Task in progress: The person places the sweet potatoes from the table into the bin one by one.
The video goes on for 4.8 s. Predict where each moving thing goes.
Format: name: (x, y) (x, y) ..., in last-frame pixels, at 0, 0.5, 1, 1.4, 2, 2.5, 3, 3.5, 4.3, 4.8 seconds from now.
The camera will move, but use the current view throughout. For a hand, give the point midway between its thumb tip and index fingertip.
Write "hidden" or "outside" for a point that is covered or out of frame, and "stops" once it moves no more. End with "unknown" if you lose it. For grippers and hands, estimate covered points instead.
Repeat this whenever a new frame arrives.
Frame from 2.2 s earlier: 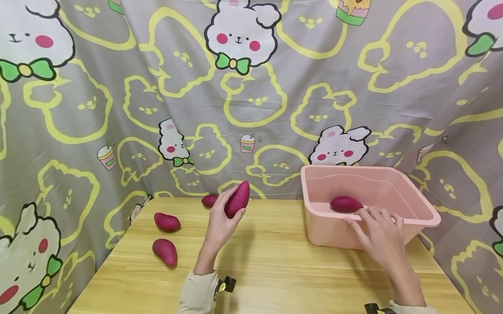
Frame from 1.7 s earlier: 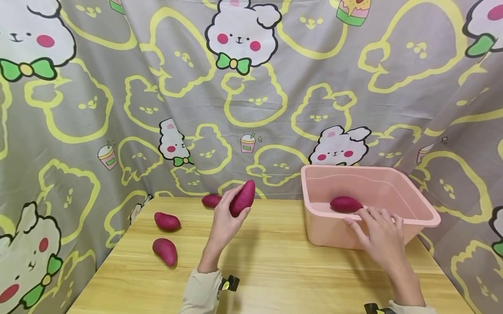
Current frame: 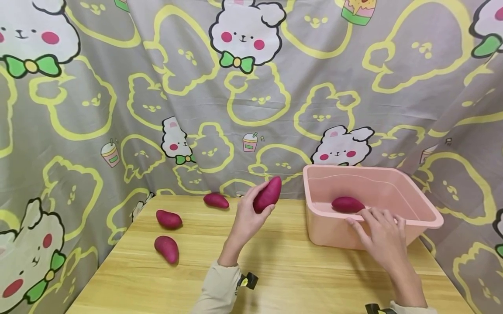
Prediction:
purple sweet potato: (267, 194) (277, 197) (285, 196) (290, 194) (302, 192) (309, 189) (319, 189) (324, 189) (329, 198) (326, 203)
left hand: (272, 195) (280, 198) (288, 198) (294, 196) (305, 194) (312, 190) (318, 191) (326, 192) (331, 198) (332, 201)

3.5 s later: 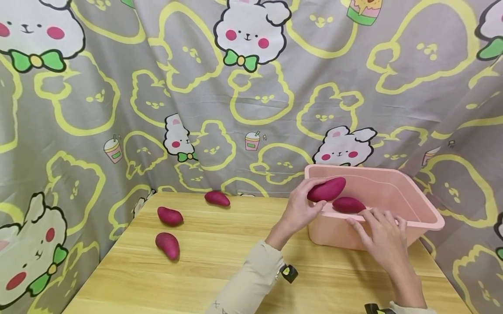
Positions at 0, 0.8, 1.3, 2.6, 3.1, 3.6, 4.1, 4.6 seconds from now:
purple sweet potato: (326, 189) (330, 198) (327, 203) stops
left hand: (328, 192) (333, 198) (334, 201) (317, 202) (302, 205) (286, 205) (269, 203) (256, 202)

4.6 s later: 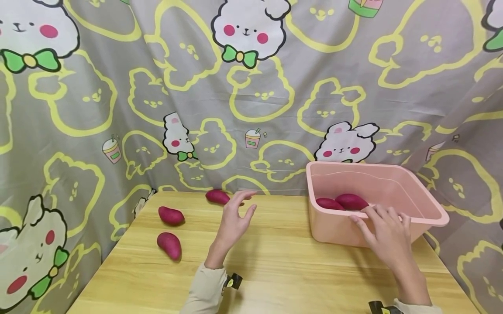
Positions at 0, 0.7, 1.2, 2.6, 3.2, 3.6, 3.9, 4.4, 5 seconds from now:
left hand: (257, 201) (242, 199) (235, 199) (211, 217) (197, 224) (188, 228) (181, 233) (177, 247) (177, 246)

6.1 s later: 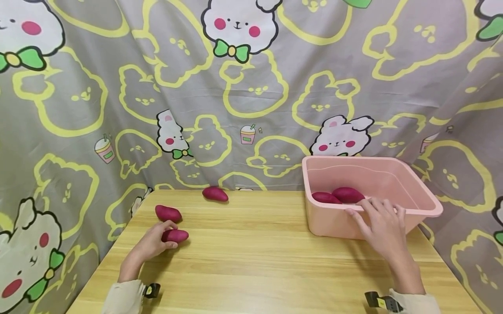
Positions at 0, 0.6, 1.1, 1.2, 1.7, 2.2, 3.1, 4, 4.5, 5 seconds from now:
purple sweet potato: (175, 235) (178, 228) (181, 222) (182, 221) (185, 211) (191, 206) (200, 199) (210, 193) (219, 191) (229, 190)
left hand: (176, 240) (181, 232) (185, 224) (186, 222) (190, 211) (196, 206) (202, 198) (213, 192) (222, 191) (230, 191)

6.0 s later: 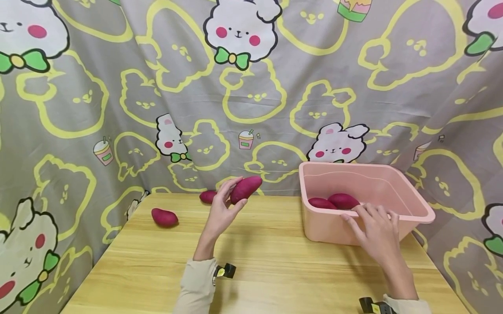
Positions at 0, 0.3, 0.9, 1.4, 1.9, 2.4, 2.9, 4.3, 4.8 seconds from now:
purple sweet potato: (245, 188) (251, 189) (266, 185) (280, 185) (292, 186) (304, 185) (315, 187) (322, 198) hidden
left hand: (245, 189) (250, 189) (264, 186) (278, 186) (290, 186) (301, 185) (315, 187) (328, 196) (322, 196)

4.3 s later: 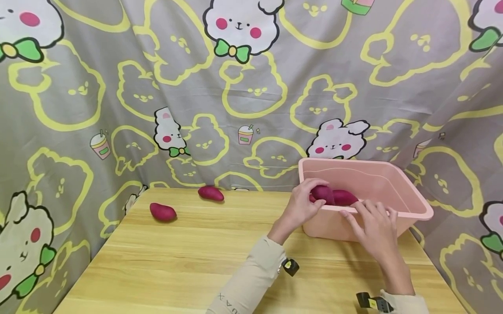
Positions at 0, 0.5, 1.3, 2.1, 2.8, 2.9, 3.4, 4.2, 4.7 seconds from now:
left hand: (328, 193) (322, 193) (287, 191) (255, 188) (229, 184) (225, 184) (201, 185) (173, 197) (159, 203)

